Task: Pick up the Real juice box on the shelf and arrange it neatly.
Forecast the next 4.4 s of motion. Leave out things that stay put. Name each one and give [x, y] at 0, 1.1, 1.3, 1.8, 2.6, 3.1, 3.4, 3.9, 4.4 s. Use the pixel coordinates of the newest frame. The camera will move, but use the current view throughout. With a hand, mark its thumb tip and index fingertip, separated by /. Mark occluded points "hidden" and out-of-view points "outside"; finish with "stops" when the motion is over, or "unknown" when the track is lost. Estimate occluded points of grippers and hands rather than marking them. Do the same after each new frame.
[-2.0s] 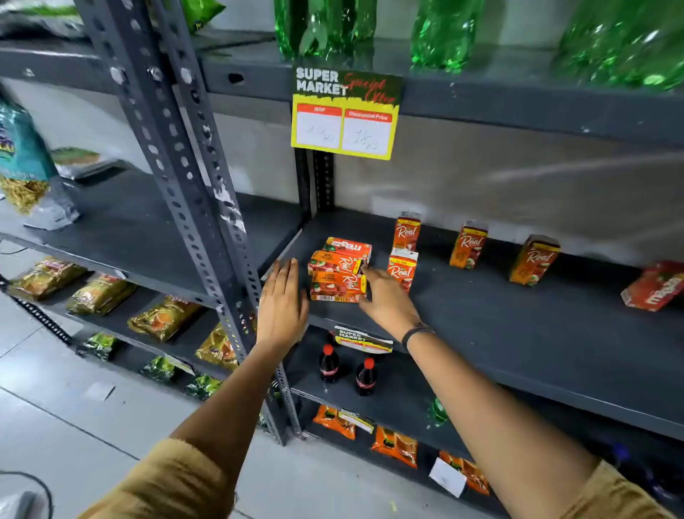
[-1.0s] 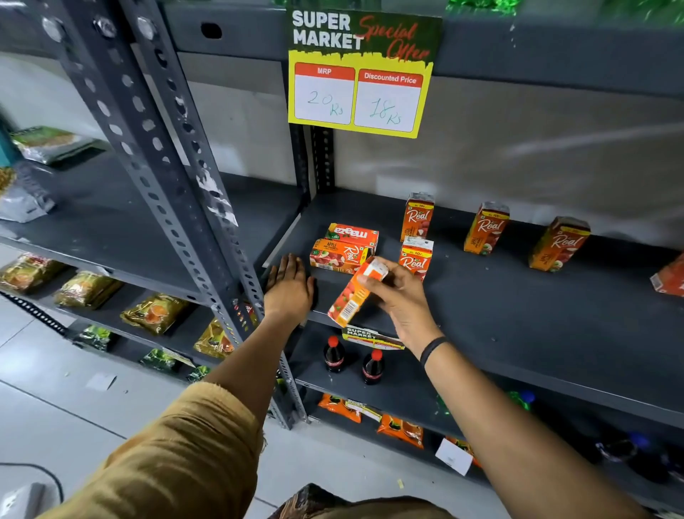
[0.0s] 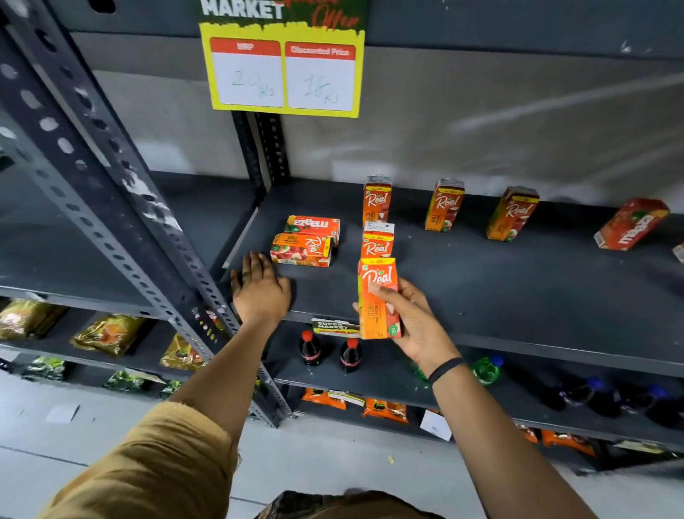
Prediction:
orange Real juice box: [378, 299] [448, 255] stops
orange Real juice box: [301, 249] [301, 249] [301, 249] [296, 249] [319, 258] [320, 269] [362, 280] [451, 301] [533, 259]
left hand: [278, 276]/[259, 253] [277, 276]/[260, 254] [277, 277]/[259, 254] [277, 275]/[260, 251] [277, 278]/[260, 254] [276, 277]/[259, 253] [284, 274]/[266, 251] [316, 282]/[296, 260] [323, 281]/[298, 262]
right hand: [369, 290]/[368, 277] [466, 271]/[479, 266] [389, 278]/[390, 273] [331, 252]/[319, 228] [308, 254]/[323, 216] [310, 278]/[324, 252] [376, 275]/[354, 274] [448, 302]/[434, 293] [526, 271]/[531, 248]

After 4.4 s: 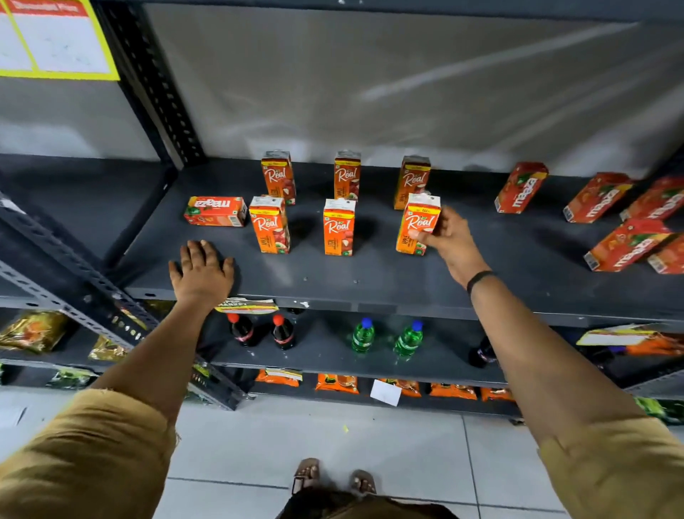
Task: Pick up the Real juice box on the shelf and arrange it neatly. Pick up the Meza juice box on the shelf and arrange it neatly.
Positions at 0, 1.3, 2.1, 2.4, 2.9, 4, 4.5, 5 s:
red Maaza juice box: [216, 211] [210, 210] [196, 208] [238, 245] [420, 270] [552, 246] [557, 245] [552, 242]
left hand: [226, 260]/[202, 242] [212, 260]/[190, 240] [210, 259]/[189, 240] [209, 261]/[188, 242] [327, 293]/[325, 274] [417, 290]/[395, 263] [415, 271]/[382, 255] [429, 250]/[398, 249]
right hand: [411, 237]/[420, 215] [228, 207]/[226, 186] [184, 216]/[206, 200] [234, 258]/[255, 230] [427, 285]/[437, 261] [546, 266]/[550, 239] [528, 257]/[554, 249] [530, 252]/[550, 258]

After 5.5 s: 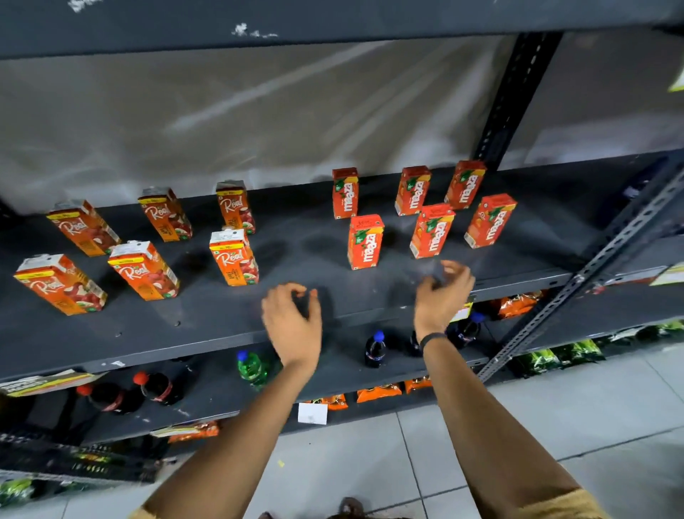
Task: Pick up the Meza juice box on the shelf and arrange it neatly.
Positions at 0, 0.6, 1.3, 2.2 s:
left hand: [311, 291]/[300, 291] [439, 256]/[406, 236] [414, 270]/[410, 253] [100, 300]/[35, 278]
right hand: [431, 281]/[442, 265] [466, 237]/[499, 229] [481, 251]/[493, 253] [117, 284]/[175, 265]

